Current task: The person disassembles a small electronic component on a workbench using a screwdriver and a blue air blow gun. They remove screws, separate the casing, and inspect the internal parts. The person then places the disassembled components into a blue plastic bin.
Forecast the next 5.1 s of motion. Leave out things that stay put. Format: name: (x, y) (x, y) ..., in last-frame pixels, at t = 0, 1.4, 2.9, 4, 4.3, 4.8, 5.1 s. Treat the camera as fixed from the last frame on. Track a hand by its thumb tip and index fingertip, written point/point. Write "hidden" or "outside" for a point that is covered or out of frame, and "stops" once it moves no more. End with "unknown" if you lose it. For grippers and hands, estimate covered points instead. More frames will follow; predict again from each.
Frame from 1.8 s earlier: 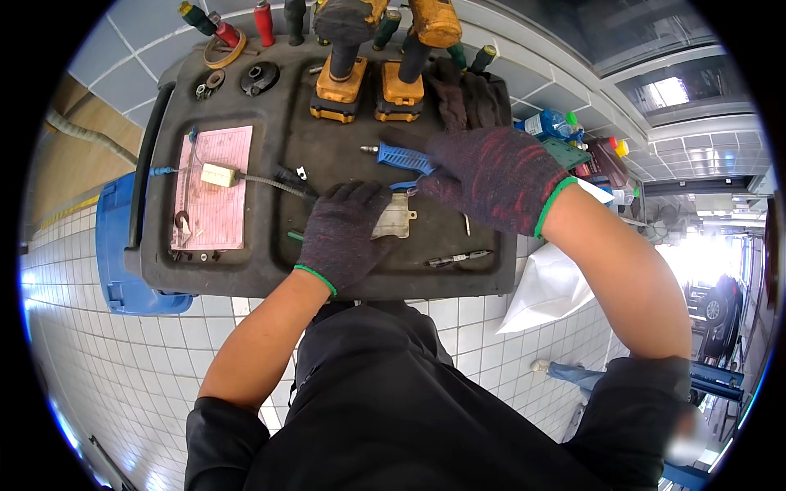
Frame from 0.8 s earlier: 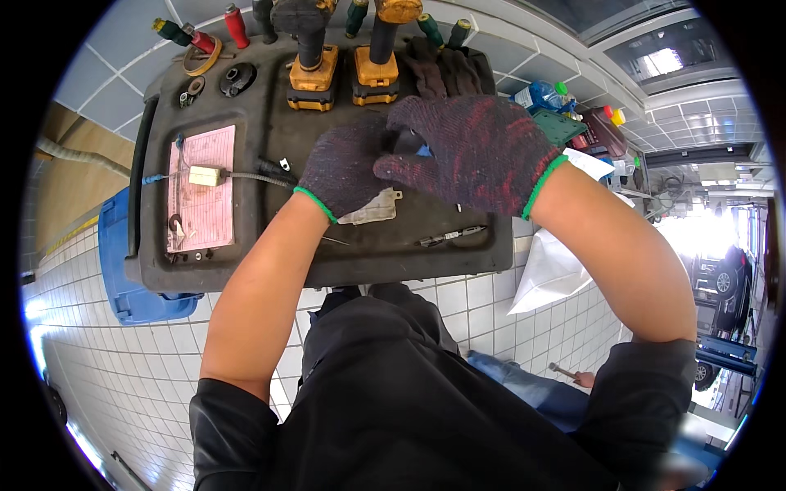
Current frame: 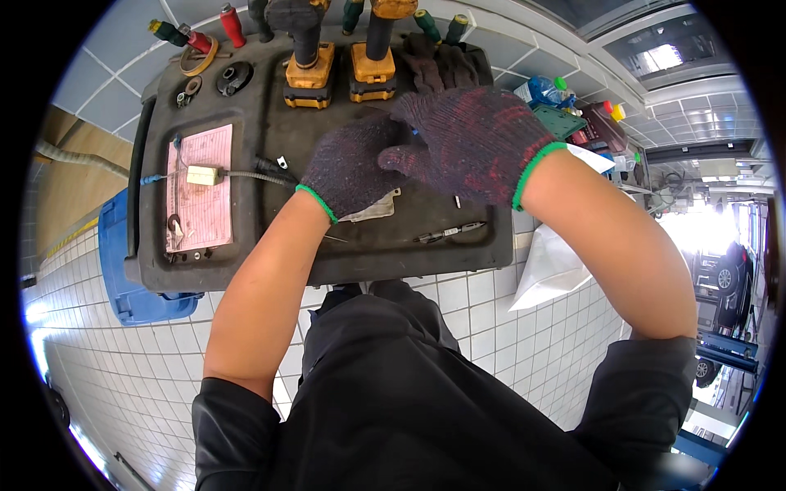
black-handled screwdriver: (403, 135) (417, 155) (473, 128) (466, 176) (472, 178) (587, 229) (566, 228)
silver electronic module with cable: (375, 206) (389, 201) hidden (363, 196) stops
left hand: (411, 170)/(408, 141) (388, 179)/(379, 161) (393, 175)/(378, 171) (317, 164)/(319, 158) (317, 156)/(312, 141) (326, 239)/(317, 214) (346, 228)/(335, 191)
right hand: (413, 152)/(421, 135) (431, 154)/(419, 143) (494, 118)/(501, 93) (494, 163)/(497, 144) (497, 166)/(500, 147) (607, 193)/(592, 188) (618, 218)/(607, 209)

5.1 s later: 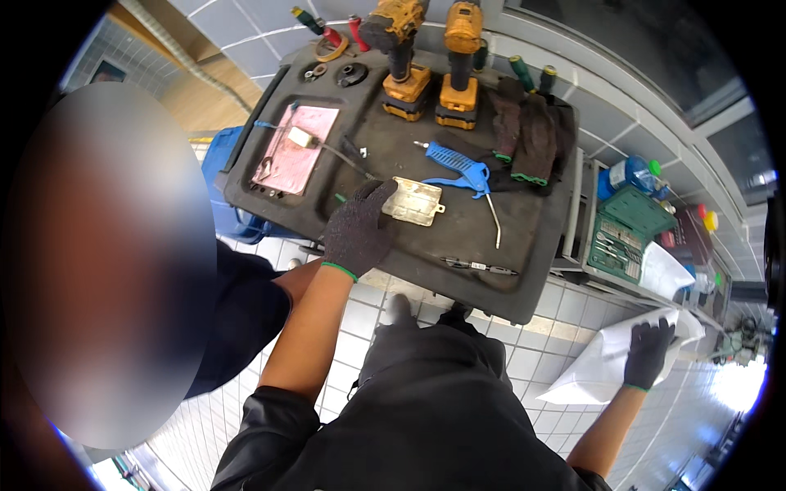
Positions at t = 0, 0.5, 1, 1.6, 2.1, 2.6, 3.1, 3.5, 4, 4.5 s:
black-handled screwdriver: (604, 316) (475, 250) (473, 226) (441, 210) (449, 195) (431, 201) (411, 207) (428, 208) hidden hidden
silver electronic module with cable: (414, 201) (427, 203) (428, 203) (421, 209) (426, 203) (428, 208) (431, 213) (417, 210) hidden hidden
left hand: (392, 223)/(394, 189) (424, 220)/(428, 205) (421, 220)/(424, 206) (414, 218)/(418, 203) (417, 218)/(420, 197) (424, 210)/(419, 192) (422, 220)/(424, 198) (412, 215)/(422, 192) (435, 229)/(441, 205) (437, 228)/(452, 208)
right hand: (666, 330)/(659, 317) (531, 227)/(501, 228) (487, 202)/(474, 203) (439, 188)/(423, 198) (421, 173)/(420, 178) (400, 208)/(386, 191) (411, 202)/(404, 196) (427, 226)/(431, 206) (423, 216)/(440, 200) (433, 218)/(437, 199)

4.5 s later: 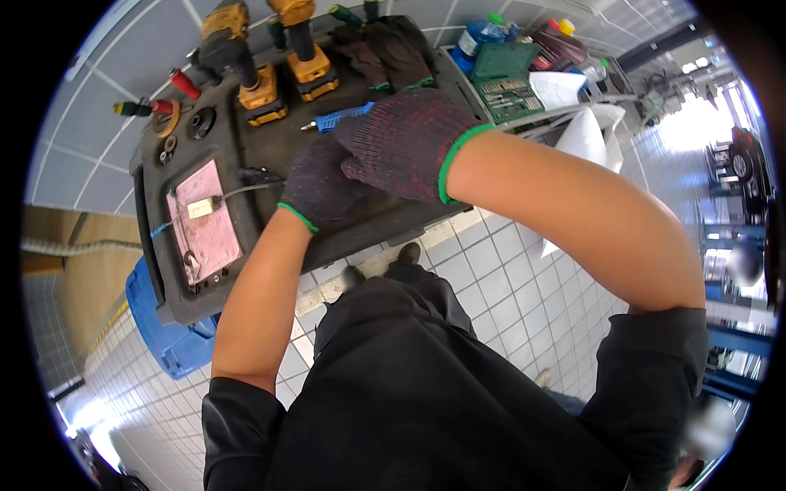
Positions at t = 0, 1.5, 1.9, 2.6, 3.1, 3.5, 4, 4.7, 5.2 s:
left hand: (378, 175)/(376, 151) (356, 176)/(353, 151) (369, 173)/(370, 146) (356, 175)/(351, 147) (359, 179)/(356, 148) (360, 180)/(360, 155) (348, 190)/(340, 170) (356, 178)/(342, 172) (325, 184)/(315, 192)
right hand: (376, 162)/(364, 148) (367, 159)/(359, 150) (370, 161)/(365, 149) (361, 157)/(356, 148) (364, 173)/(361, 157) (379, 164)/(368, 157) (366, 188)/(354, 163) (397, 164)/(372, 154) (455, 168)/(448, 146)

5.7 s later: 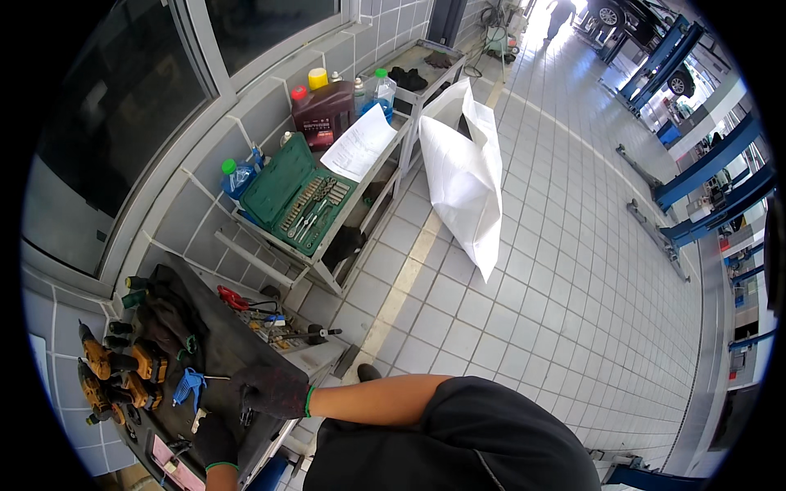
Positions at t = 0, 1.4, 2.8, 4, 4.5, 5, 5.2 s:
black-handled screwdriver: hidden (236, 399) (246, 404) (228, 422) (198, 455) (189, 467) (185, 465)
silver electronic module with cable: (198, 421) (214, 423) (222, 411) (219, 419) (218, 419) (228, 428) (225, 426)
left hand: (218, 423)/(216, 424) (216, 436)/(205, 424) (225, 430)/(222, 419) (190, 416)/(188, 408) (208, 444)/(197, 427) (215, 440)/(204, 427) (216, 443)/(202, 428)
right hand: (248, 397)/(236, 385) (247, 395)/(235, 382) (256, 403)/(249, 384) (237, 422)/(226, 408) (209, 460)/(187, 448) (193, 466)/(179, 468) (183, 461)/(169, 457)

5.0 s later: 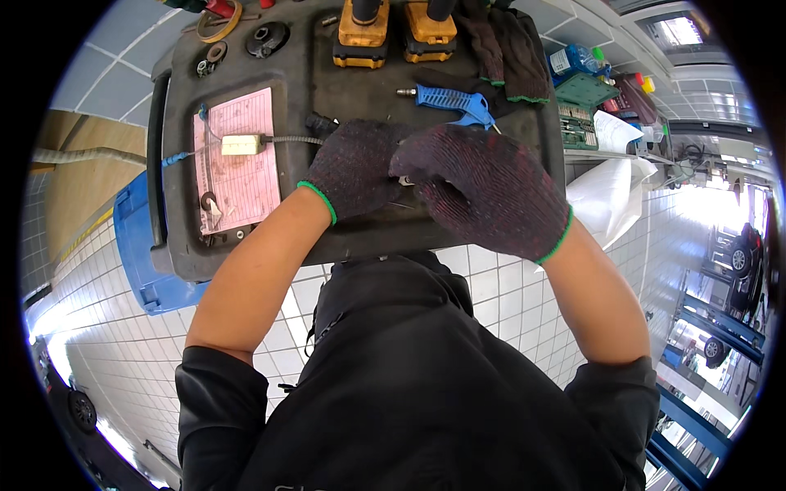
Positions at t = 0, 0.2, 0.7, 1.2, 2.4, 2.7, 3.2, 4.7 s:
black-handled screwdriver: (442, 188) (437, 179) (431, 182) (421, 182) (426, 180) (426, 181) (421, 183) (427, 170)
silver electronic module with cable: (404, 176) (410, 171) (431, 157) (430, 159) (428, 159) (436, 152) (457, 153) (437, 156)
left hand: (399, 175)/(410, 151) (400, 180)/(416, 151) (401, 183)/(423, 148) (400, 180)/(421, 149) (402, 180)/(418, 150) (408, 177)/(427, 147) (416, 171)/(422, 160) (409, 172)/(424, 149)
right hand: (433, 190)/(404, 167) (420, 167)/(410, 138) (465, 163)/(468, 146) (452, 161)/(454, 145) (431, 187)/(423, 173) (443, 181)/(434, 168) (457, 195)/(427, 181) (418, 195)/(439, 169)

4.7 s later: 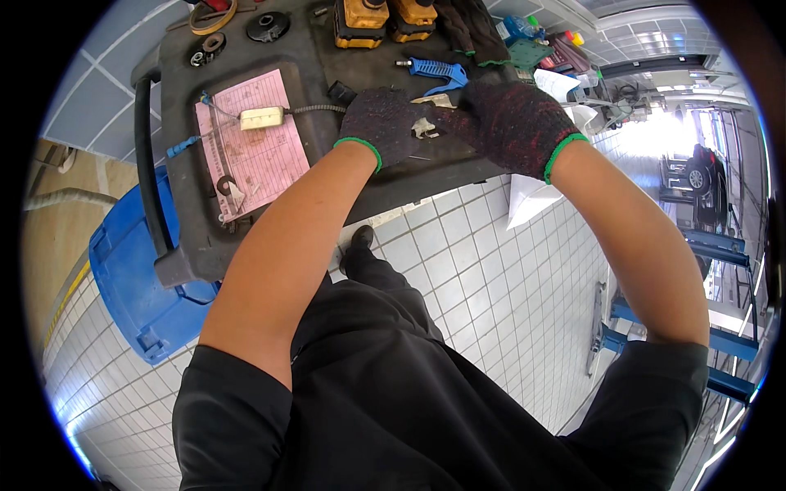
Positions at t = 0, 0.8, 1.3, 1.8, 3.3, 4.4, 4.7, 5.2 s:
black-handled screwdriver: (454, 113) hidden hidden hidden hidden (471, 136) (473, 153) (471, 160)
left hand: (413, 133)/(421, 113) (452, 140)/(455, 113) (451, 137)/(449, 110) (452, 129)/(446, 100) (452, 128)/(454, 94) (397, 118)/(398, 112) (394, 127)/(411, 113) (407, 142)/(417, 130)
right hand: (453, 131)/(461, 112) (454, 133)/(446, 111) (457, 120)/(455, 97) (460, 116)/(473, 102) (476, 109)/(475, 102) (497, 152)/(495, 134) (495, 168)/(493, 148) (489, 178)/(489, 159)

